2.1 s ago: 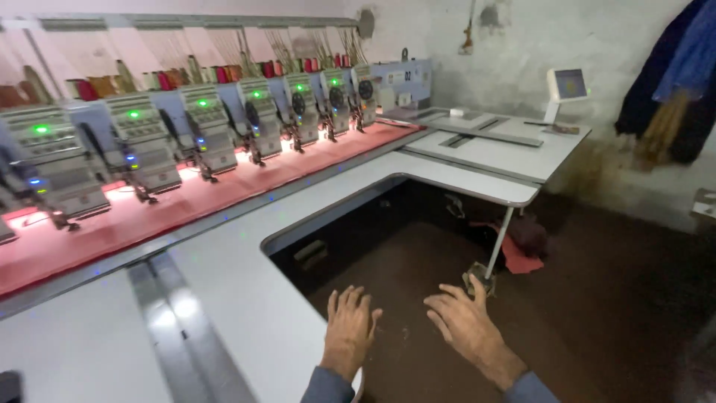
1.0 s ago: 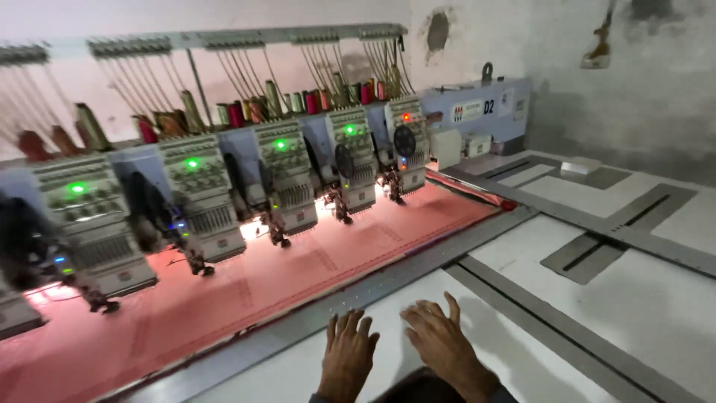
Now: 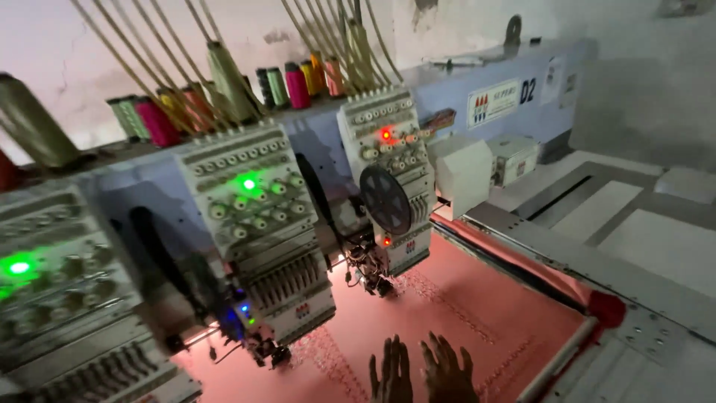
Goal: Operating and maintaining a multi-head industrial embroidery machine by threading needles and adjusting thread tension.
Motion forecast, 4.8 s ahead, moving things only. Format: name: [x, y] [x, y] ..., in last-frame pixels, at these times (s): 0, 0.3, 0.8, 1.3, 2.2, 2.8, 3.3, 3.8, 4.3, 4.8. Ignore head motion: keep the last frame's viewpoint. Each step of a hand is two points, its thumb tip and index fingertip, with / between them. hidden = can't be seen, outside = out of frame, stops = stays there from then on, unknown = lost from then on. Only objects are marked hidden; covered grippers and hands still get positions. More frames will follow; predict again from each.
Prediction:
left hand: [406, 357]/[404, 334] outside/[314, 384] outside outside outside outside outside outside outside outside
right hand: [424, 368]/[424, 343] [339, 401]/[342, 372] outside outside outside outside outside outside outside outside

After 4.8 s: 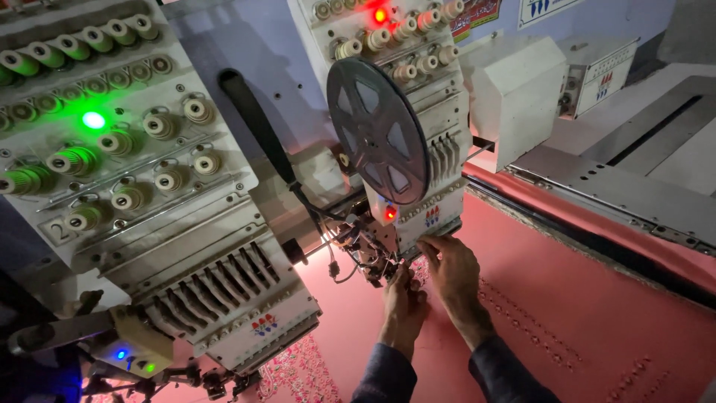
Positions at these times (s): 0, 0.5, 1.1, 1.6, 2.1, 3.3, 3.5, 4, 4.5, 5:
right hand: [418, 247]/[420, 240] [413, 250]/[415, 244] [410, 256]/[414, 247] [410, 253]/[413, 244] [409, 250]/[412, 247] [407, 251]/[411, 249] [407, 250]/[412, 248] [407, 256]/[407, 251] [405, 250]/[410, 250] [414, 246]/[416, 244]

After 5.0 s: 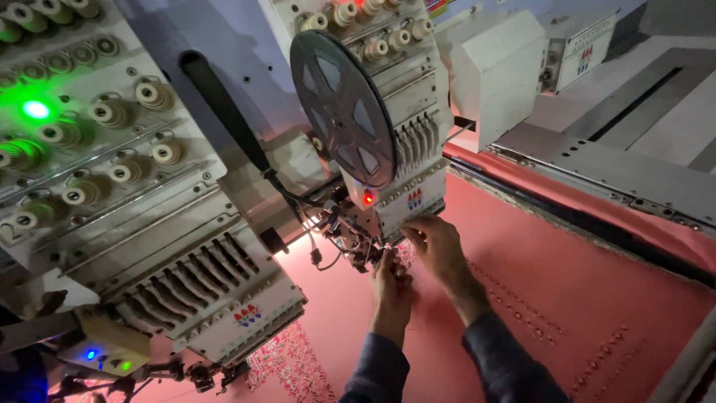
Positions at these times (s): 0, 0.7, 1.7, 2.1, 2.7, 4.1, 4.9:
thin pink embroidery thread: [394, 242] [400, 236] [401, 236] [399, 237] [400, 240] [400, 264] [396, 257]
left hand: [392, 252]/[398, 255] [400, 243]/[398, 251] [401, 239]/[397, 248] [401, 243]/[398, 250] [400, 249]/[401, 251] [411, 289]/[417, 291] [393, 266]/[397, 266]
right hand: [398, 229]/[400, 227] [406, 231]/[406, 231] [406, 234]/[415, 240] [401, 237]/[411, 243] [398, 239]/[403, 239] [409, 266]/[400, 269] [410, 260]/[400, 255]

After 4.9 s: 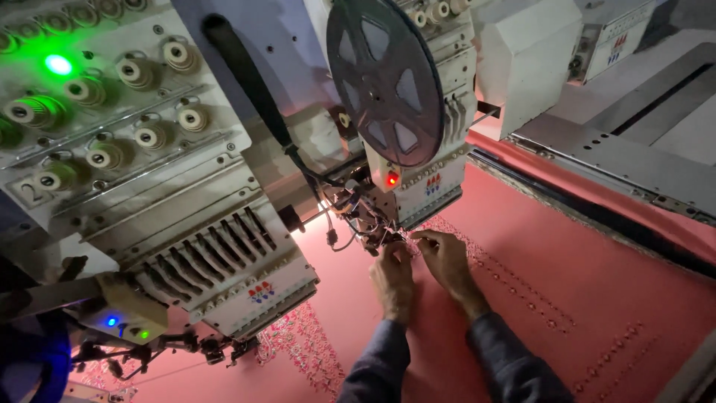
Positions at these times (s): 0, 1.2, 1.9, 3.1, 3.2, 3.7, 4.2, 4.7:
thin pink embroidery thread: [405, 238] [410, 242] [408, 243] [419, 255] [417, 260] [407, 258] [413, 248] [412, 252]
left hand: [402, 246]/[406, 247] [409, 243]/[413, 244] [404, 242]/[405, 238] [419, 242]/[413, 250] [418, 252]/[418, 253] [416, 274]/[415, 290] [339, 218]/[337, 216] [338, 232]/[335, 234]
right hand: [419, 242]/[409, 236] [414, 249]/[417, 246] [416, 247]/[409, 245] [420, 263]/[418, 267] [423, 264]/[422, 270] [411, 241]/[402, 246] [427, 249]/[415, 247] [425, 252]/[415, 253]

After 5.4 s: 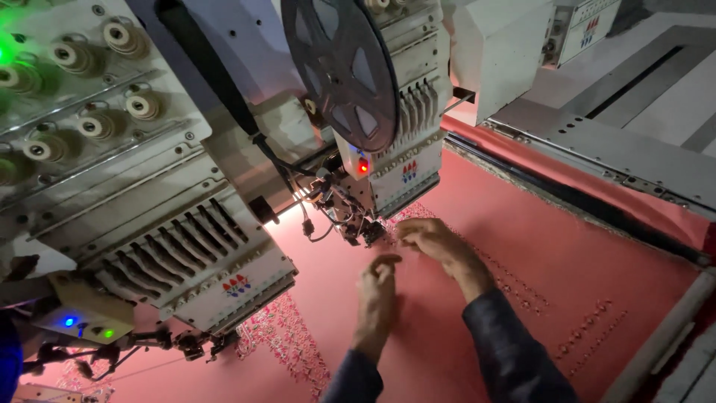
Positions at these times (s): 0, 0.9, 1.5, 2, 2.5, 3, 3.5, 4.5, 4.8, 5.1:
thin pink embroidery thread: [398, 251] [396, 281] [389, 303] [384, 258] [374, 268] [377, 251] [375, 240] stops
left hand: [390, 270]/[403, 259] [384, 308]/[394, 288] [372, 259]/[374, 263] [387, 256]/[384, 253] [394, 253]/[390, 258] [371, 246]/[377, 259] [351, 243]/[364, 259] [357, 246]/[368, 263] stops
right hand: [404, 237]/[389, 228] [407, 238]/[394, 240] [414, 251]/[400, 259] [397, 251]/[389, 240] [381, 277]/[376, 256] [384, 248]/[381, 243] [386, 241]/[386, 235] [393, 228]/[395, 223] stops

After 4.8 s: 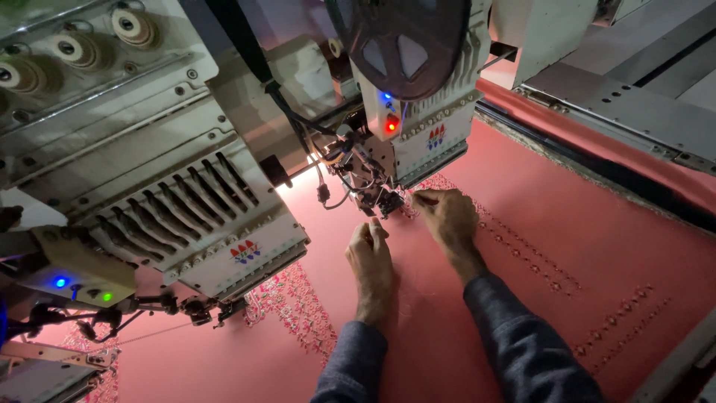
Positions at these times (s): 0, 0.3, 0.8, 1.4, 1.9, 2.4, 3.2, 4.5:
thin pink embroidery thread: [394, 209] [395, 210] [395, 209] [394, 210] [401, 197] [404, 192] [400, 192] [421, 221]
left hand: [374, 219]/[385, 238] [374, 220]/[385, 240] [374, 219]/[385, 240] [375, 221]/[386, 240] [396, 203]/[401, 202] [399, 200]/[405, 193] [405, 201]/[406, 205] [457, 262]/[461, 258]

